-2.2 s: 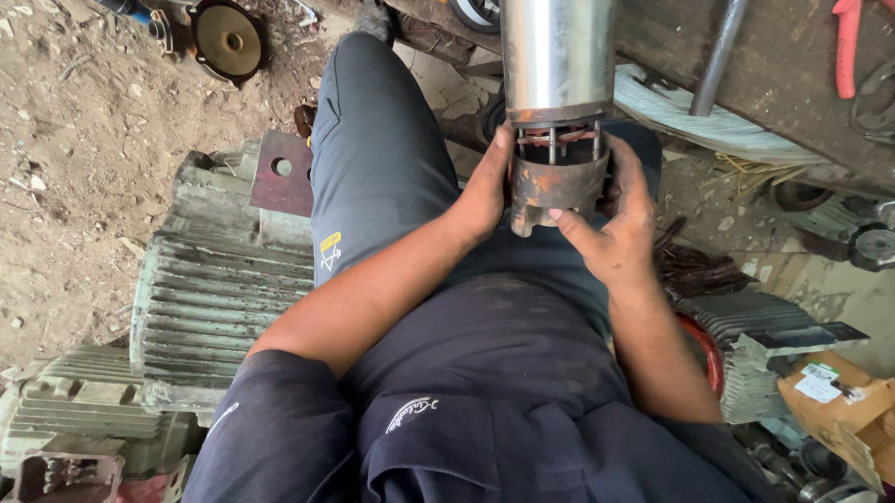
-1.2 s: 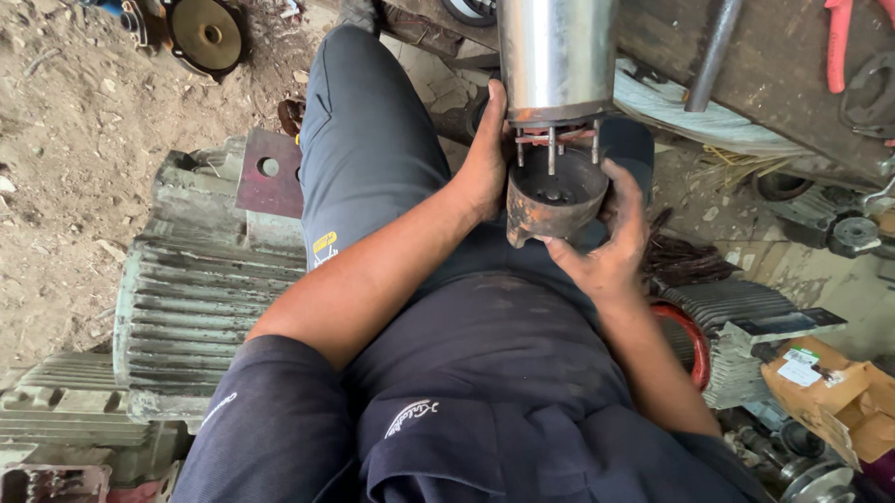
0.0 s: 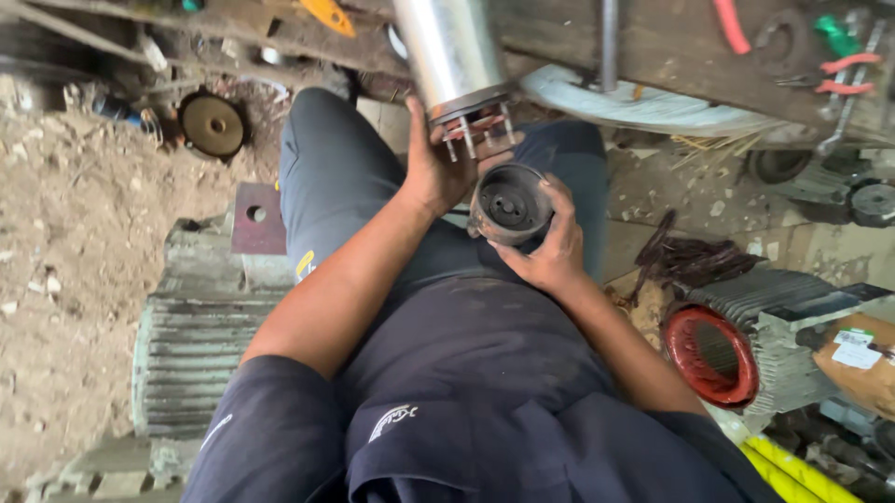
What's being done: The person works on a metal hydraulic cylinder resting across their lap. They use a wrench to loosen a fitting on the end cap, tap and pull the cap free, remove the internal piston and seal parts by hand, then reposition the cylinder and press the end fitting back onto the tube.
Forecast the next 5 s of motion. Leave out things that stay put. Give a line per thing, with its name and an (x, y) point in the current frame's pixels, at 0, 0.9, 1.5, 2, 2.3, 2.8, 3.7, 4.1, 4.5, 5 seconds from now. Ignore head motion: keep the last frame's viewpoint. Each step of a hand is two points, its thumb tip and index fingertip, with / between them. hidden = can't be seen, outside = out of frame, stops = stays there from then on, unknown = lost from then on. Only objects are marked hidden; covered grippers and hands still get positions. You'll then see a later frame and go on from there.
long steel cylinder with studs: (450, 56) (435, 25) (450, 69) (435, 88) stops
rusty metal end cap: (512, 205) (710, 1) stops
red round thrust bearing: (473, 127) (473, 127) (473, 127) (458, 133) (456, 133) (468, 131) (470, 139) (477, 147) (478, 152) (477, 163)
left hand: (404, 103)/(490, 103) (389, 90)/(475, 88) (403, 89)/(488, 89) (432, 112)/(477, 91) (457, 123)/(481, 92) (456, 121)/(484, 90) (462, 132)/(484, 110) (463, 140)/(487, 121) (463, 145)/(487, 129) (464, 157)/(487, 132)
right hand: (496, 240)/(551, 185) (646, 14)/outside (479, 152)/(500, 113) (484, 142)/(511, 107) (484, 140)/(495, 109) (490, 125)/(518, 101) (500, 127)/(545, 89) (504, 134)/(548, 98) (504, 144)/(549, 105) (500, 162)/(545, 124)

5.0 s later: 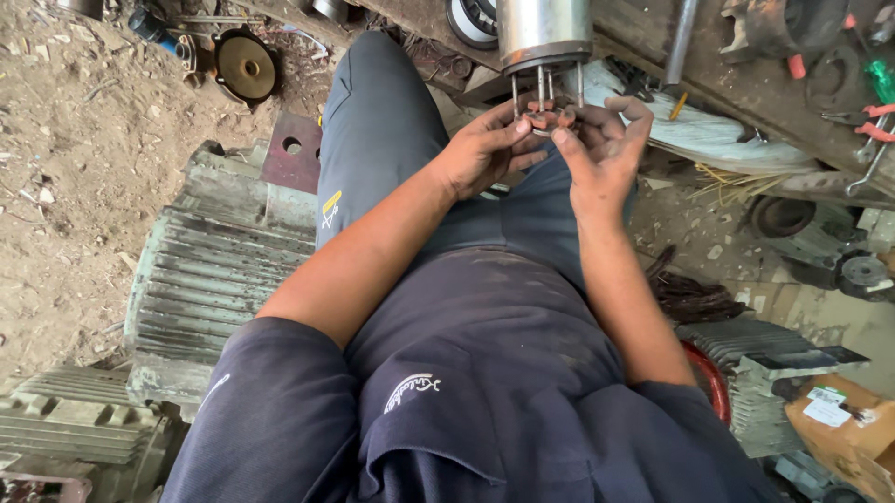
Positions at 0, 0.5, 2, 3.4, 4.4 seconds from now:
red round thrust bearing: (548, 120) (549, 139) (789, 215) (801, 158) (765, 129)
left hand: (525, 121)/(548, 105) (527, 143)/(548, 124) (706, 243)/(789, 149) (736, 201)/(774, 100) (714, 157)/(755, 64)
right hand: (559, 133)/(611, 103) (557, 161)/(606, 131) (758, 272)/(885, 260) (858, 267)/(891, 206) (728, 213)/(854, 69)

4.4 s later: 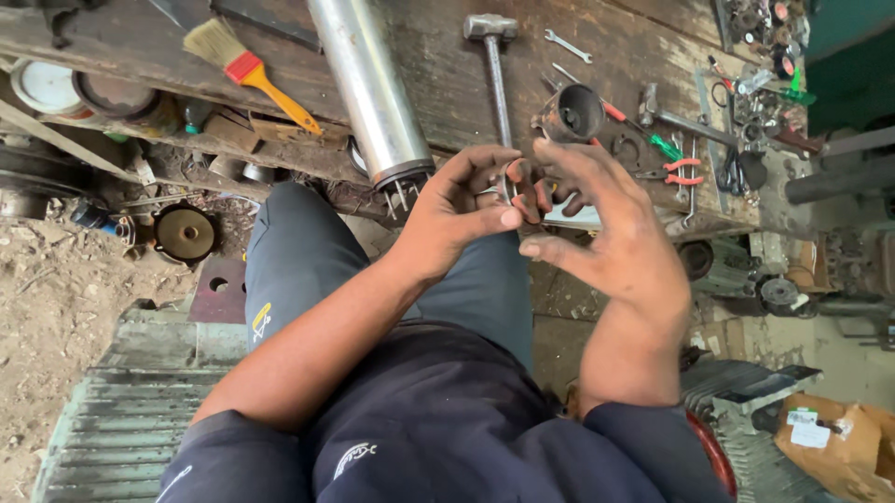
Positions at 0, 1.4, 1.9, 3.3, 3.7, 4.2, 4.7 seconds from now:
red round thrust bearing: (524, 191) (493, 49) outside outside (441, 3) (457, 10) (596, 92)
left hand: (509, 216)/(516, 156) outside/(414, 9) (153, 10)/(177, 20) (186, 12)/(189, 30) (194, 3)/(191, 27) outside/(189, 21) outside/(172, 19)
right hand: (526, 249)/(544, 148) (520, 67)/(494, 45) outside outside (465, 10)/outside (481, 20)/(460, 2) (603, 103)/(608, 78)

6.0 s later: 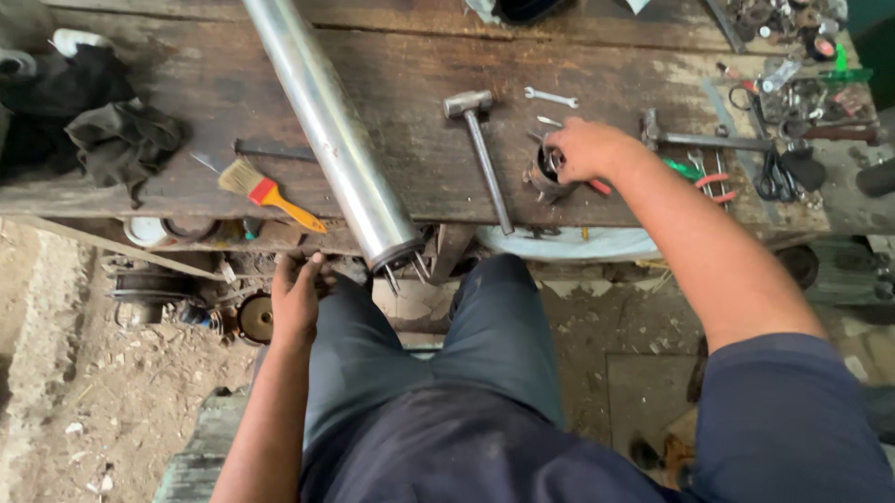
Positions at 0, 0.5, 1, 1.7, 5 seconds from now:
long steel cylinder with studs: (329, 126) (329, 126) (329, 126) (412, 241) (433, 276)
left hand: (316, 258)/(315, 255) (334, 257)/(332, 255) (386, 290)/(392, 292) (412, 277)/(418, 285) unknown
right hand: (561, 177)/(544, 148) (555, 182)/(554, 160) (464, 266)/(472, 259) (446, 256)/(448, 269) (433, 283)/(446, 255)

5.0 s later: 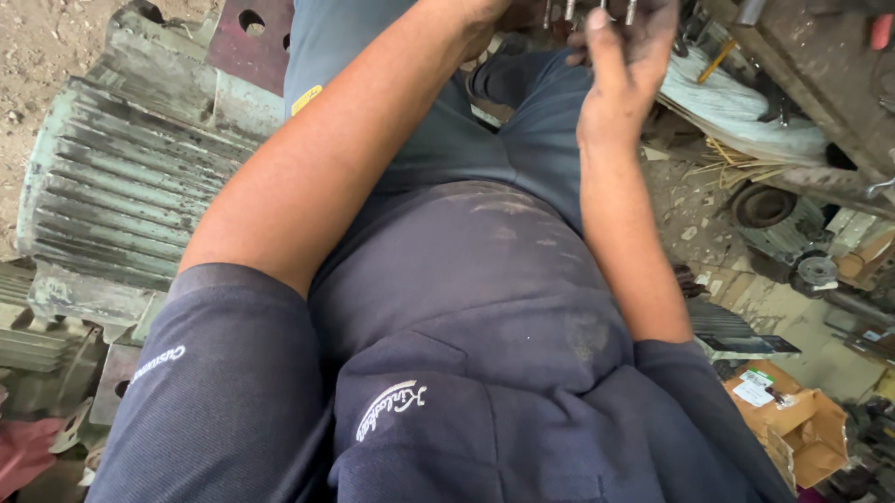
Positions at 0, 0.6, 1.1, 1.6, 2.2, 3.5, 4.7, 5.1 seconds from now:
long steel cylinder with studs: (587, 8) (611, 9) (635, 10) (621, 7) (613, 8) outside outside outside
right hand: (597, 21)/outside (672, 4)/(662, 15) (650, 20)/outside (625, 29)/outside (650, 8)/outside (641, 8)/outside (658, 9)/(646, 38) (668, 3)/(649, 29)

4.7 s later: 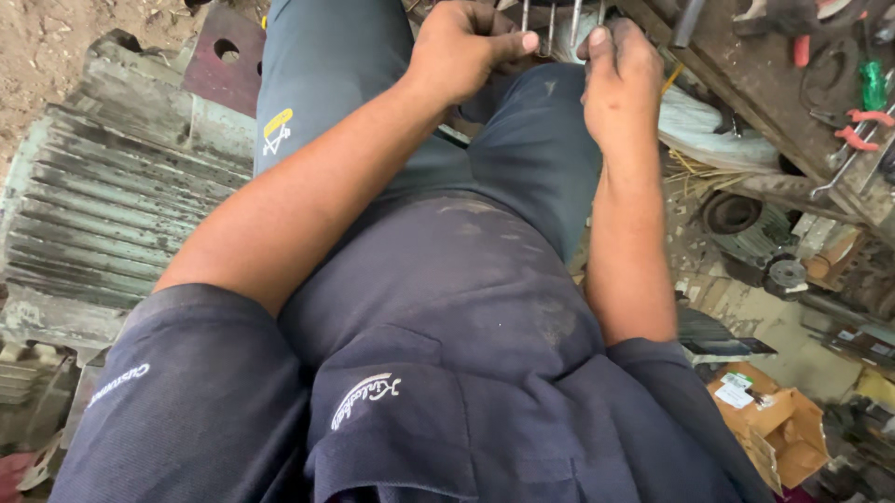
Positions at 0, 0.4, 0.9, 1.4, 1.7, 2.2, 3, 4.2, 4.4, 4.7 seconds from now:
long steel cylinder with studs: (564, 17) outside outside outside outside outside outside (561, 70) (560, 75) (557, 54)
left hand: (532, 40)/(517, 53) (549, 29)/(537, 43) (554, 31)/(538, 50) (549, 40)/(540, 61) (565, 45)/(559, 58) (582, 46)/(562, 61) outside (533, 9)/(590, 59) (551, 10)/(592, 47) outside/(587, 24)
right hand: (599, 26)/(592, 52) (608, 22)/(595, 45) (609, 26)/(595, 46) (613, 27)/(605, 47) (616, 49)/(587, 71) (618, 37)/(614, 65) (620, 23)/outside (588, 137)/(641, 59) (603, 124)/(699, 9) (599, 98)/outside

